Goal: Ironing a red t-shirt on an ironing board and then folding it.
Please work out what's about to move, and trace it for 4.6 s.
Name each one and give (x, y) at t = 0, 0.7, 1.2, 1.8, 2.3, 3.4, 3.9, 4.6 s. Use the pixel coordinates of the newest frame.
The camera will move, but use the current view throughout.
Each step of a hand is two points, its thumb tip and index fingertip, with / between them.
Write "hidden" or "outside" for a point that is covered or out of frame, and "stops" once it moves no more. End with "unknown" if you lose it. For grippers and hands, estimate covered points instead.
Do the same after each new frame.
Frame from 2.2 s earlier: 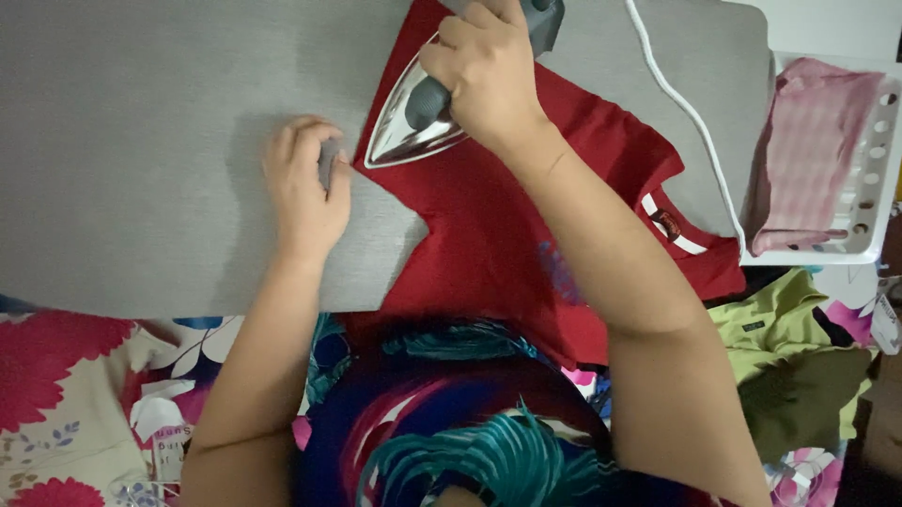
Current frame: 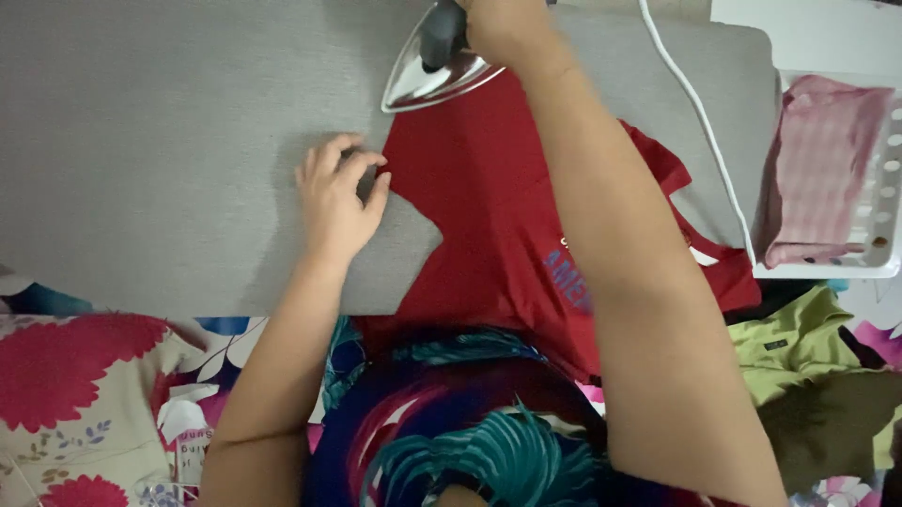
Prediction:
grey and chrome clothes iron: (472, 35) (474, 93) (478, 115) (491, 109) (498, 134) (535, 132) (530, 137) (505, 128)
right hand: (483, 27)/(474, 20) (472, 85)/(474, 103) (466, 94)/(467, 125) (477, 73)/(483, 112) (493, 107)/(498, 145) (537, 109)/(533, 132) (536, 115)/(529, 147) (506, 94)/(494, 122)

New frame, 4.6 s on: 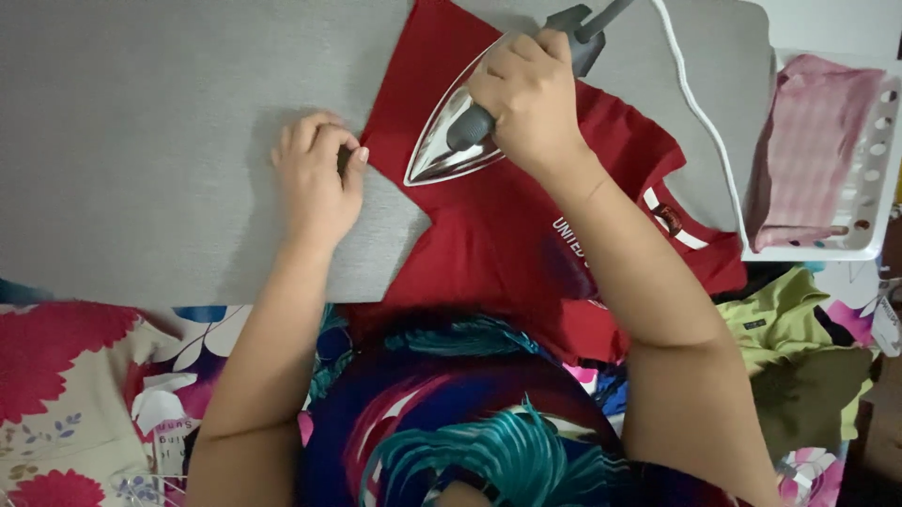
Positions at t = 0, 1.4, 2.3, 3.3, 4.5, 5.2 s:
grey and chrome clothes iron: (499, 103) (468, 74) (445, 77) (417, 15) outside (513, 53)
left hand: (359, 150)/(354, 152) (338, 145)/(330, 117) (334, 144)/(325, 118) (397, 181)/(411, 149) (371, 158)/(378, 145) (357, 149)/(369, 138)
right hand: (500, 66)/(487, 96) (469, 37)/(462, 67) (449, 40)/(432, 58) outside (588, 8)/outside (535, 32)/(515, 40)

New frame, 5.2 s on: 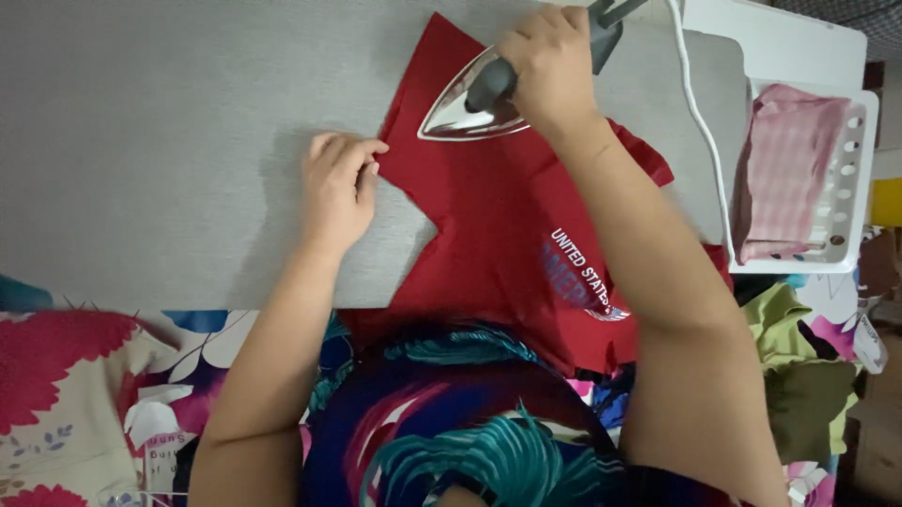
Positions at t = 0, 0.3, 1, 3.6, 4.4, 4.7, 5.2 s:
grey and chrome clothes iron: (517, 76) (509, 61) (490, 74) (487, 25) (479, 103) (479, 96) (490, 120)
right hand: (537, 59)/(519, 65) (514, 31)/(501, 37) (505, 47)/(486, 55) (500, 45)/(497, 24) (484, 99)/(470, 105) (487, 92)/(473, 98) (493, 106)/(485, 127)

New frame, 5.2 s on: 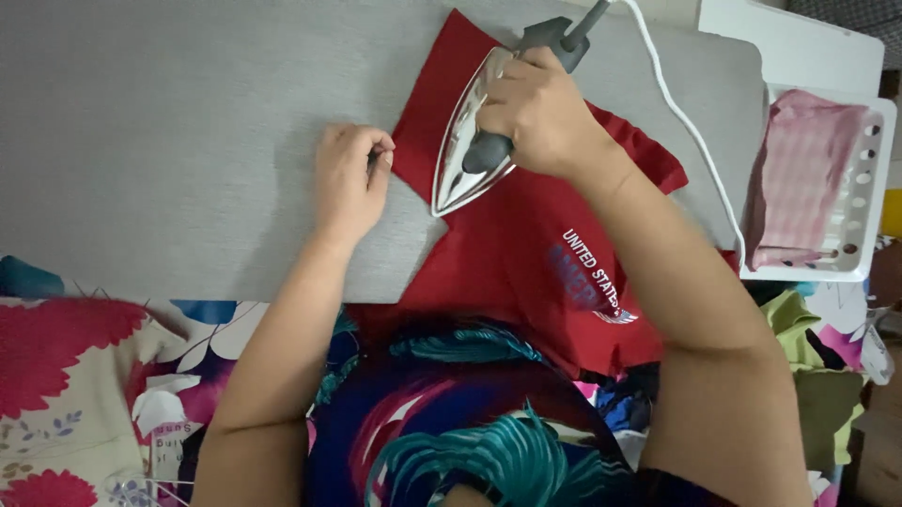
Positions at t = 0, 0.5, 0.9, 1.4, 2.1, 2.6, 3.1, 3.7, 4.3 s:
grey and chrome clothes iron: (505, 120) (513, 122) (522, 118) (523, 134) (520, 132) (528, 132) (539, 123) (529, 132) (515, 143)
right hand: (508, 106)/(499, 126) (522, 113)/(515, 133) (526, 105)/(522, 129) (532, 122)/(515, 135) (526, 114)/(511, 130) (538, 108)/(530, 136) (544, 103)/(541, 133) (532, 109)/(528, 141) (519, 116)/(515, 145)

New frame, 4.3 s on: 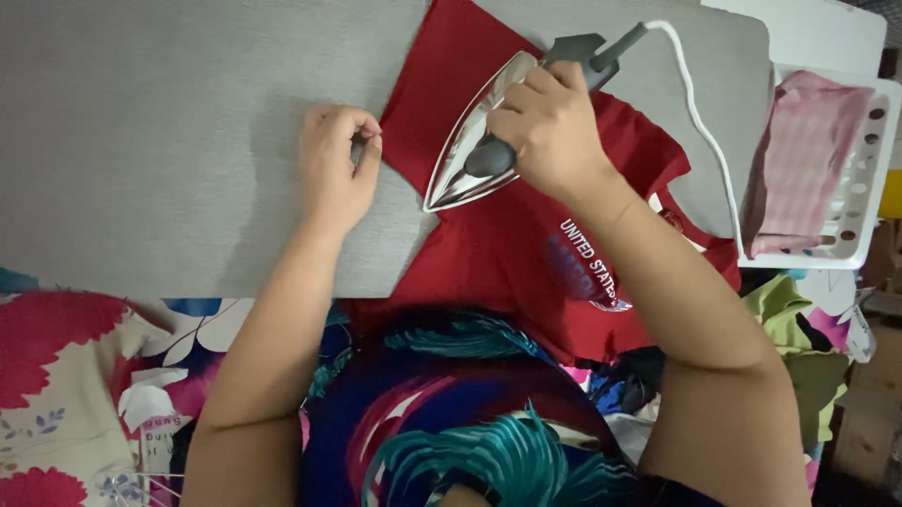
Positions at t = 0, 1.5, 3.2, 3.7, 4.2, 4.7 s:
grey and chrome clothes iron: (513, 127) (494, 74) (472, 33) (510, 23) (540, 15) (607, 46)
left hand: (370, 138)/(376, 132) (369, 137)/(376, 128) (371, 139)/(359, 117) stops
right hand: (518, 98)/(513, 130) (503, 58)/(478, 67) (496, 6)/(473, 6) unknown

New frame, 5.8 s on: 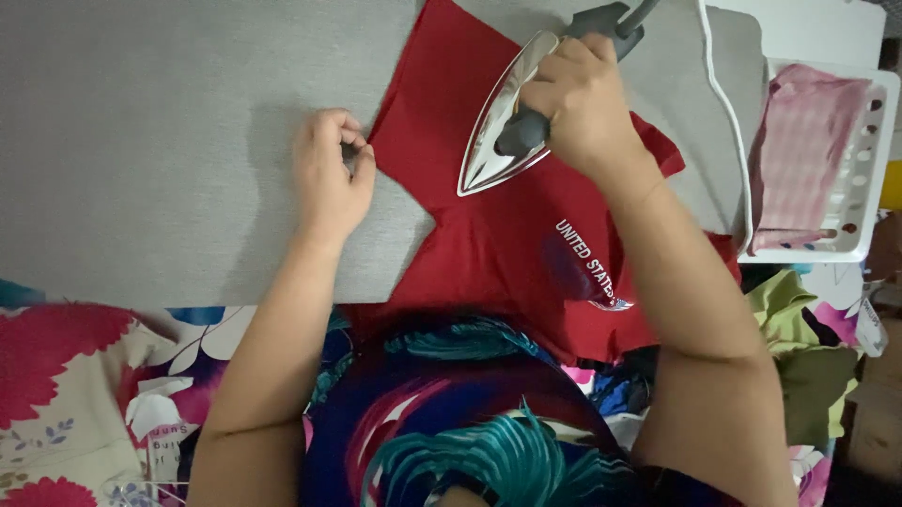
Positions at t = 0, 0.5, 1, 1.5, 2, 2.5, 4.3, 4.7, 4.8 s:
grey and chrome clothes iron: (543, 103) (512, 128) (499, 133) (483, 133) (474, 119) (466, 97) hidden (648, 13) (688, 22)
left hand: (362, 147)/(356, 132) (362, 150)/(357, 132) (363, 150)/(357, 131) (362, 150)/(357, 131) (364, 149)/(356, 130) (360, 146)/(352, 131) (425, 185)/(434, 150) stops
right hand: (557, 86)/(543, 112) (516, 103)/(515, 137) (500, 102)/(493, 131) (495, 103)/(479, 129) (475, 89)/(469, 120) (475, 65)/(467, 99) unknown

